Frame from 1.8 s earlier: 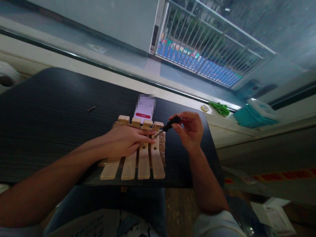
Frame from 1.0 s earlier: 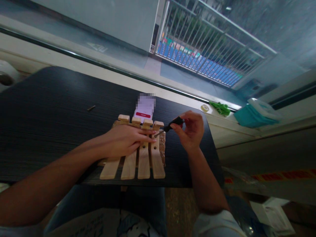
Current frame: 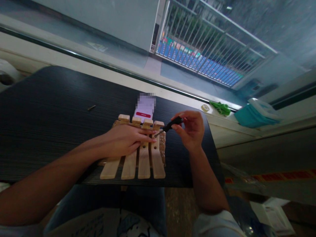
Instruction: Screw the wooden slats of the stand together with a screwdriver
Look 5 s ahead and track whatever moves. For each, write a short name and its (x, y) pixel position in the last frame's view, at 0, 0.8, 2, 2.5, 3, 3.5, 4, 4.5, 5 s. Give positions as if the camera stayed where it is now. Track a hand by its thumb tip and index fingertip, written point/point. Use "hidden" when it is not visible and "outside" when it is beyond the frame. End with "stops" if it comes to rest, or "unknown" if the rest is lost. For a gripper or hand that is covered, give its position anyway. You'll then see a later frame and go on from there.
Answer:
right hand: (171, 125)/(179, 117) (173, 125)/(177, 118) (171, 126)/(176, 116) (169, 126)/(179, 118) (175, 125)/(176, 116) (172, 124)/(175, 115) (171, 125)/(179, 117) (170, 125)/(179, 117) (175, 126)/(172, 116)

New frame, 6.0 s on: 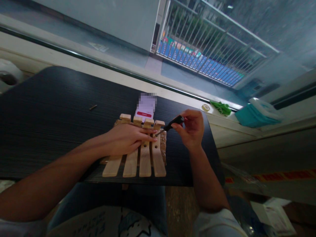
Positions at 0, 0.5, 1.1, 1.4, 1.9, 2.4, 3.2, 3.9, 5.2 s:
right hand: (170, 125)/(180, 116) (174, 126)/(174, 117) (170, 125)/(175, 115) (170, 126)/(175, 115) (169, 126)/(176, 117) (174, 125)/(172, 115) (170, 126)/(175, 116) stops

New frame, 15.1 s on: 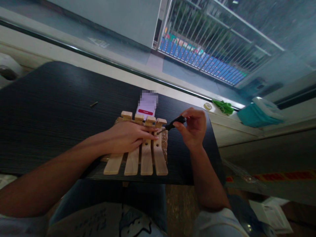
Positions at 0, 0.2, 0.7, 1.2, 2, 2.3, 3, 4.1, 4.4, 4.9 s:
right hand: (173, 123)/(182, 116) (174, 124)/(181, 117) (174, 124)/(178, 116) (172, 124)/(181, 116) (172, 123)/(183, 118) (174, 125)/(177, 117) (171, 125)/(179, 116) (174, 125)/(176, 116) (173, 125)/(174, 115) (173, 123)/(171, 115)

